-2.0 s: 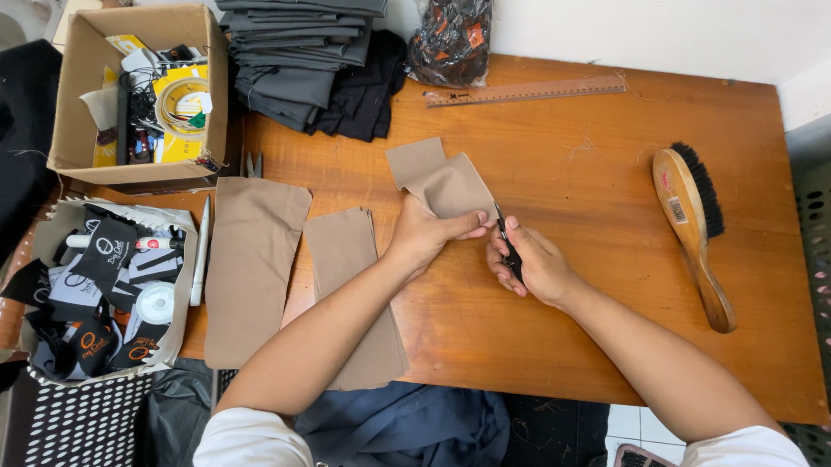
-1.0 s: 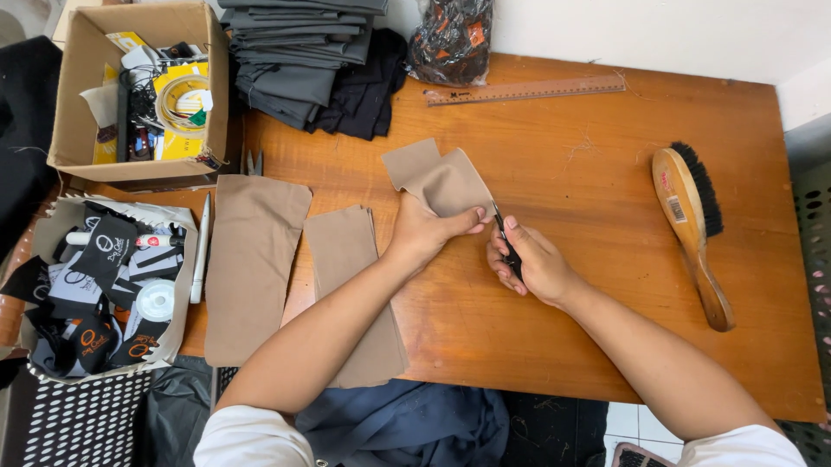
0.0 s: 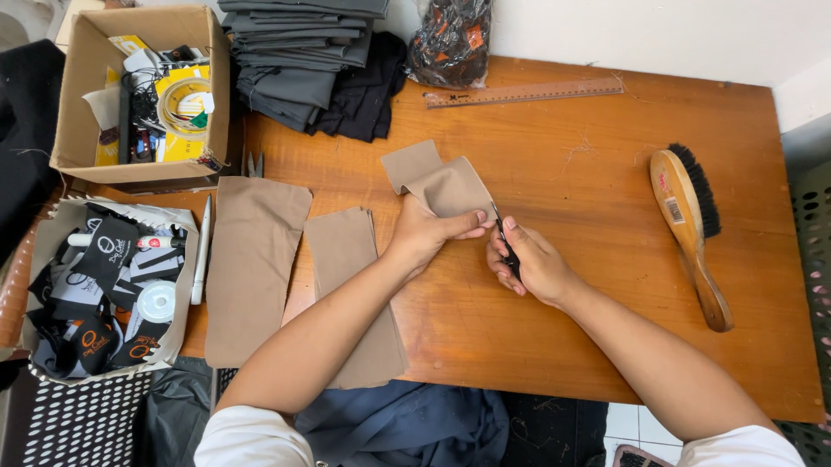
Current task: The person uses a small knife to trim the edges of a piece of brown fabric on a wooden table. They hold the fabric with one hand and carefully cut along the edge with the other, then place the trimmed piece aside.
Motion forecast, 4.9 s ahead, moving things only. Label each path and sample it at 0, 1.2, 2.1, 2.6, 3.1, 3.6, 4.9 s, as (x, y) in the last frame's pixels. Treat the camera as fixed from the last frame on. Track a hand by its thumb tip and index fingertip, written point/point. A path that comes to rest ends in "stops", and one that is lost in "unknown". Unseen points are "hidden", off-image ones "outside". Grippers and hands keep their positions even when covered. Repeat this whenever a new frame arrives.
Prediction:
left hand: (487, 217)/(474, 192) (493, 222)/(475, 189) (493, 205)/(471, 178) (499, 216)/(476, 183) (501, 212)/(480, 183) (501, 213)/(480, 186) (506, 218)/(487, 189)

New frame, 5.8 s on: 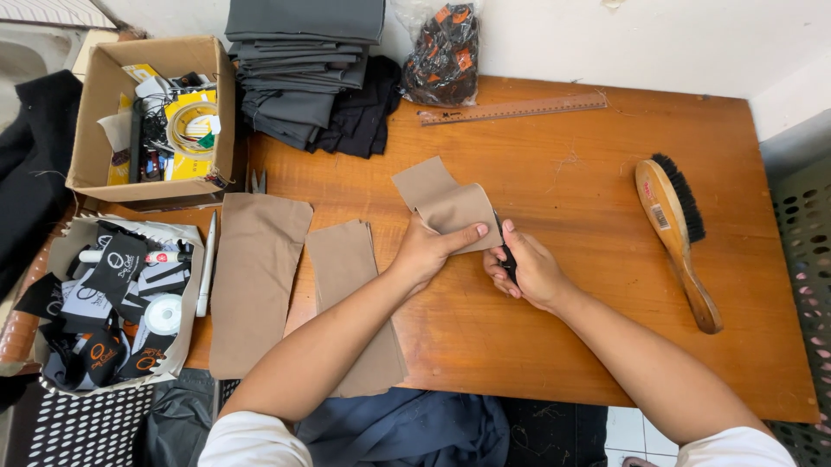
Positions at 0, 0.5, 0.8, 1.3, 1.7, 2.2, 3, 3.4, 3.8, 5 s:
left hand: (497, 233)/(482, 199) (496, 233)/(480, 199) (497, 233)/(481, 198) (493, 233)/(479, 200) (496, 230)/(482, 198) (495, 231)/(482, 200) (498, 232)/(484, 199) (496, 231)/(481, 199) (495, 230)/(478, 200) (499, 237)/(492, 223)

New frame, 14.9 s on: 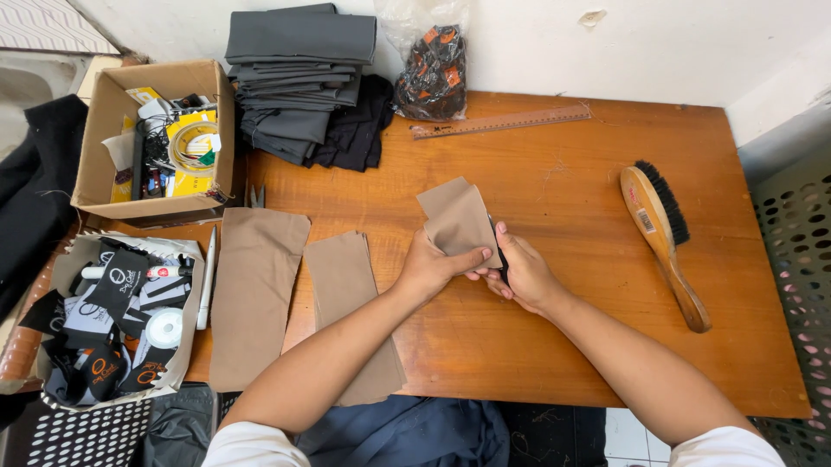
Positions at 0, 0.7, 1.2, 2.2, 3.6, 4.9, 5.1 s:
small brown fabric piece: (458, 222) (461, 223) (463, 223) (467, 227) (471, 229) stops
left hand: (494, 252)/(487, 234) (495, 256)/(487, 239) (495, 256)/(487, 238) (502, 262)/(496, 244) (503, 267)/(497, 250) stops

